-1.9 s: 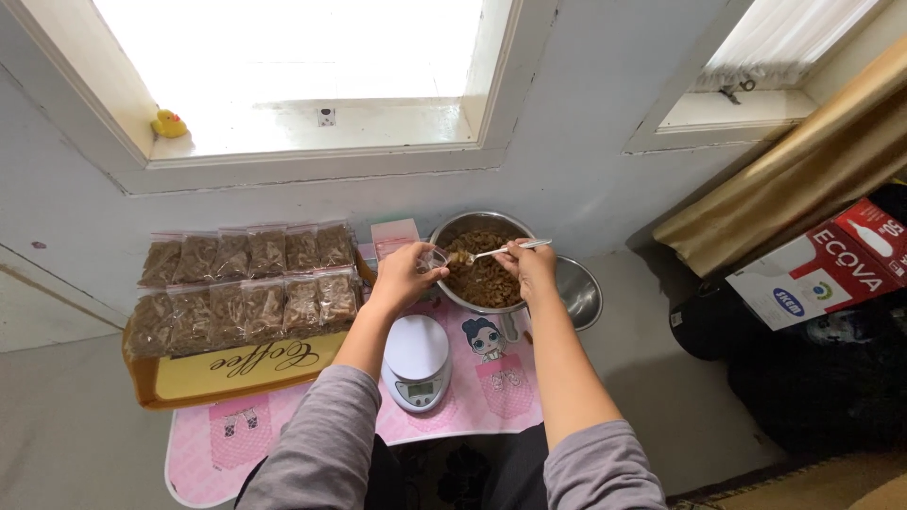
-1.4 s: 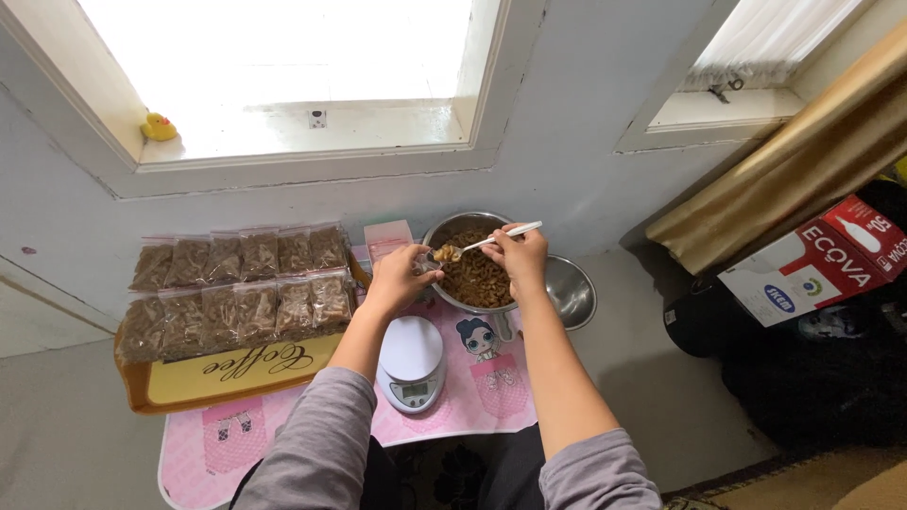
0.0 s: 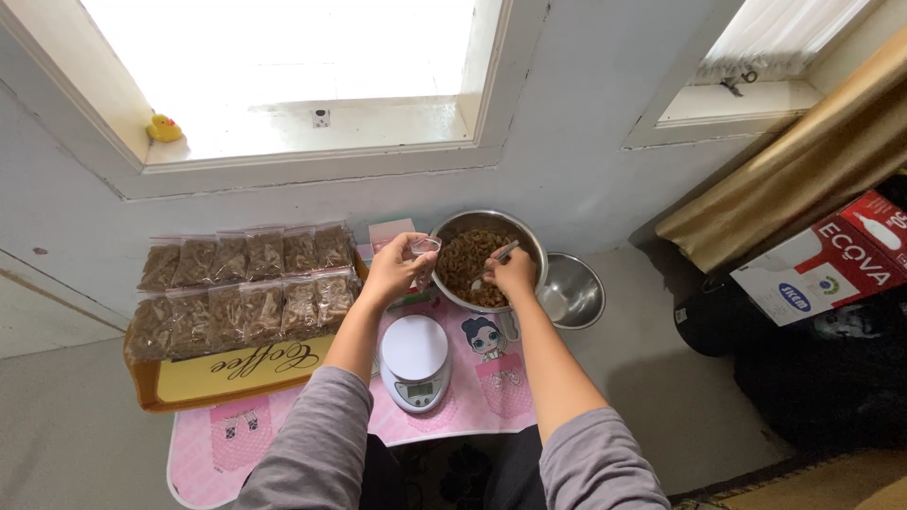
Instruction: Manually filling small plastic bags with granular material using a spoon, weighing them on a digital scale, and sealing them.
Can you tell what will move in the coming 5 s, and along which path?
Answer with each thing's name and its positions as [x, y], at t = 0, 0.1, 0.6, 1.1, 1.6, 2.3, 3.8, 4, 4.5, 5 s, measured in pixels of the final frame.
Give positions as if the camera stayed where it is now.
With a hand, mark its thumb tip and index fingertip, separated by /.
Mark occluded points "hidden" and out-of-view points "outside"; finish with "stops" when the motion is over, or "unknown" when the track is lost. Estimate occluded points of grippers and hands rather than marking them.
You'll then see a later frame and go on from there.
metal spoon with white handle: [495, 264] [494, 264] [496, 254] [505, 233] [497, 234] [478, 236] [495, 261] [467, 290] [451, 315] [497, 300]
small clear zip bag: [422, 261] [422, 261] [427, 263] [437, 263] [434, 264] [434, 265] [402, 308] [403, 326] [429, 336] [411, 346]
left hand: [440, 256]/[430, 241] [441, 258]/[432, 242] [450, 266]/[438, 247] [452, 271]/[440, 245] [452, 271]/[438, 246] [452, 272]/[439, 247] [421, 300]/[415, 280] [422, 329]/[416, 309] [445, 351]/[432, 322] [387, 305]/[375, 277]
right hand: [489, 259]/[490, 258] [488, 258]/[490, 257] [503, 241]/[508, 242] [516, 223]/[522, 225] [504, 223]/[509, 222] [486, 222]/[489, 223] [507, 248]/[513, 248] [477, 273]/[480, 270] [447, 308]/[451, 307] [503, 288]/[504, 284]

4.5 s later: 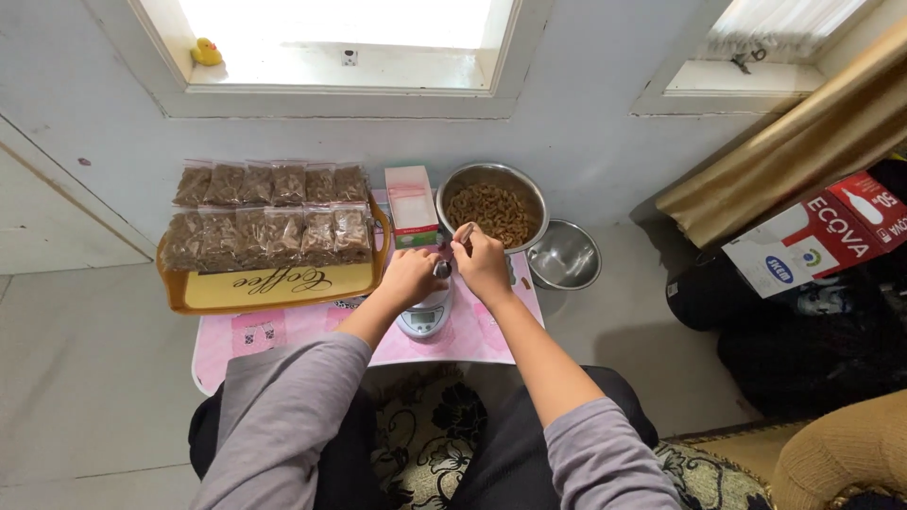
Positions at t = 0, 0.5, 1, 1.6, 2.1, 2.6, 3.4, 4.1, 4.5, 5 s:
metal spoon with white handle: [456, 248] [499, 237] [488, 244] [476, 239] [485, 200] [499, 204] [491, 206] [531, 195] [545, 195] [536, 203]
small clear zip bag: [434, 273] [417, 278] [417, 278] [426, 267] [438, 221] [455, 219] [450, 211] [447, 214] [421, 238] [427, 277]
left hand: [447, 289]/[437, 262] [398, 237]/[388, 212] [417, 266]/[414, 239] [439, 278]/[430, 258] [461, 237]/[445, 222] [472, 237]/[458, 219] [473, 221]/[462, 221] [469, 221]/[459, 215] [445, 238]/[431, 235] [450, 297]/[437, 257]
right hand: [453, 242]/[456, 241] [505, 226]/[507, 223] [491, 235]/[492, 231] [481, 227]/[484, 224] [488, 189]/[491, 192] [505, 194]/[510, 194] [506, 193]/[513, 194] [537, 184]/[543, 186] [553, 186]/[556, 187] [542, 192]/[544, 194]

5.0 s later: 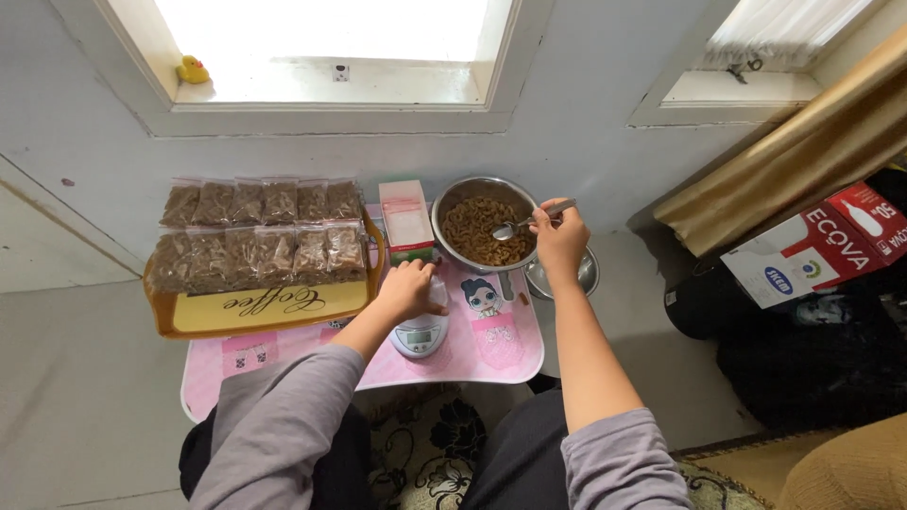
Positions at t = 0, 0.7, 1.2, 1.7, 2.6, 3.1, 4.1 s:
metal spoon with white handle: [533, 220] [503, 252] [479, 277] [474, 287] [474, 289] [482, 294] [521, 259]
left hand: [445, 314]/[432, 273] [402, 264]/[391, 236] [418, 302]/[416, 276] [414, 309]/[414, 286] [416, 304]/[415, 286] [419, 303]/[416, 284] [410, 284]/[407, 264]
right hand: [539, 209]/[541, 211] [509, 239]/[513, 236] [485, 269]/[488, 266] [482, 282]/[487, 281] [489, 283]/[493, 283] [494, 285]/[498, 286] [535, 250]/[538, 251]

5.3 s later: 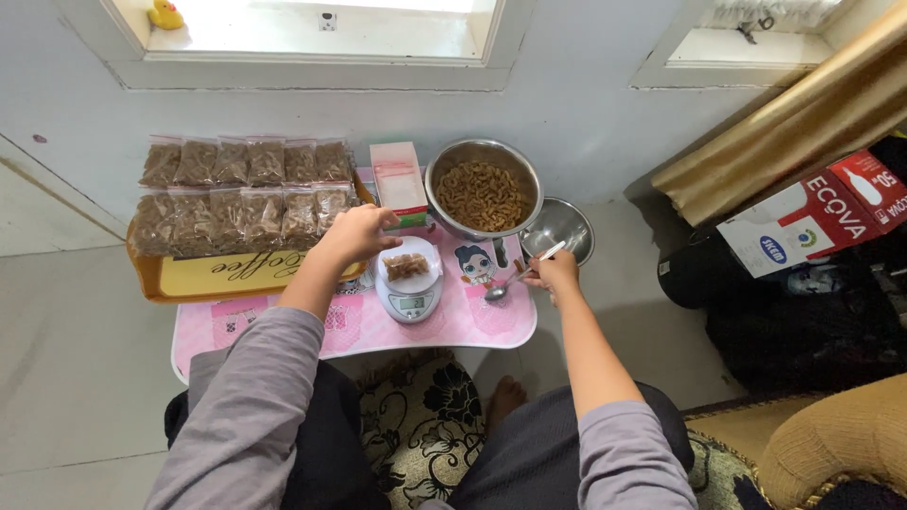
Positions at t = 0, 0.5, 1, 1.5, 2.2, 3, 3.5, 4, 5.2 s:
metal spoon with white handle: [526, 271] [531, 254] [520, 257] [517, 261] [538, 203] [478, 250] [478, 255] [508, 247] hidden
left hand: [400, 242]/[398, 225] [411, 246]/[408, 232] [461, 277]/[463, 271] [473, 271]/[471, 272] [416, 221]/[406, 217] [413, 275]/[409, 255] [415, 275]/[409, 256] [399, 236]/[393, 223] [433, 273]/[425, 244]
right hand: [531, 261]/[535, 258] [542, 245]/[545, 244] [528, 248]/[531, 247] [524, 254]/[527, 252] [547, 196]/[552, 200] [487, 243]/[492, 241] [488, 248]/[493, 250] [522, 239]/[529, 239] [497, 228]/[498, 223]

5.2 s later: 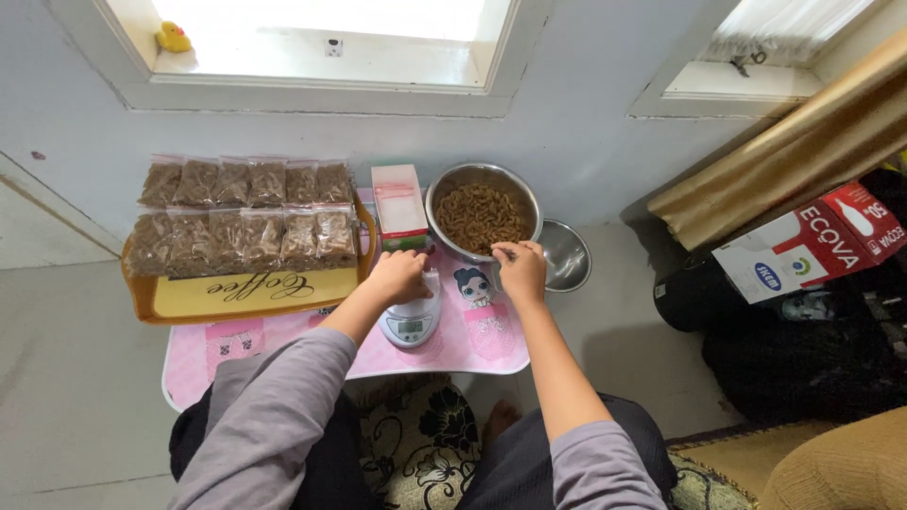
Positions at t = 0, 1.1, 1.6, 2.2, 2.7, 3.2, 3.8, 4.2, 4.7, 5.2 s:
small clear zip bag: [417, 279] [427, 196] [416, 178] [419, 183] [421, 186] [426, 196] stops
left hand: [430, 296]/[423, 266] [439, 186]/[437, 182] [422, 165]/[421, 170] [427, 179]/[425, 178] [432, 180]/[432, 182] [427, 195]/[433, 195] [436, 194]/[441, 196] [429, 194]/[435, 195] [431, 198]/[435, 199] [442, 206]/[448, 205]
right hand: [494, 252]/[496, 247] [426, 188]/[431, 184] [419, 168]/[423, 163] [424, 173]/[426, 174] [427, 175]/[429, 170] [425, 174]/[427, 171] [430, 176]/[429, 174] [428, 171]/[431, 172] [434, 174]/[435, 176] [425, 181]/[429, 184]

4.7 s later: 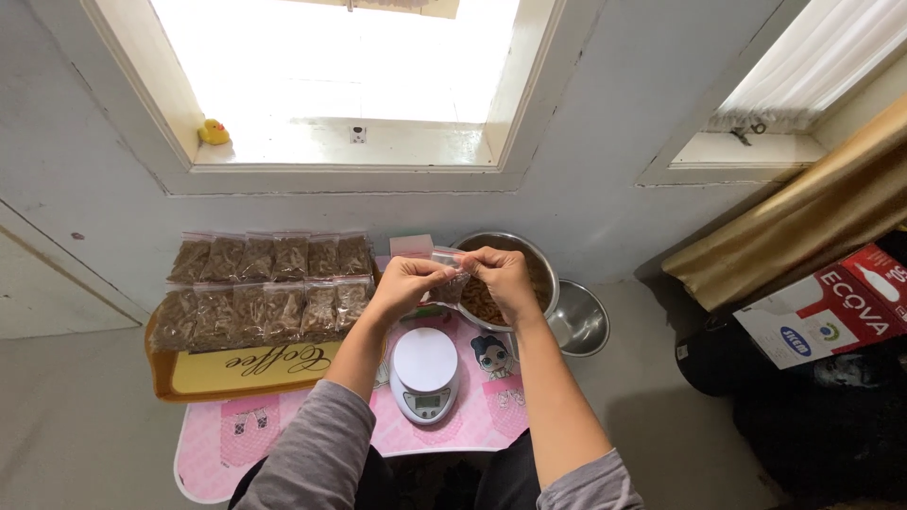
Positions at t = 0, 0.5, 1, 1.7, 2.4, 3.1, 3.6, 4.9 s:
small clear zip bag: [448, 276] [449, 278] [450, 281] [448, 285] [432, 319] [423, 358] [423, 358] [425, 324]
left hand: [451, 276]/[454, 276] [462, 284]/[468, 282] [455, 285]/[460, 281] [463, 286]/[465, 290] [424, 325]/[422, 307] [412, 339]/[404, 322] [401, 340]/[392, 332] [427, 343]/[412, 330]
right hand: [455, 254]/[455, 255] [446, 261]/[449, 263] [447, 260]/[447, 258] [441, 255]/[444, 253] [437, 319]/[442, 308] [445, 341]/[449, 328] [456, 340]/[457, 330] [424, 339]/[433, 327]

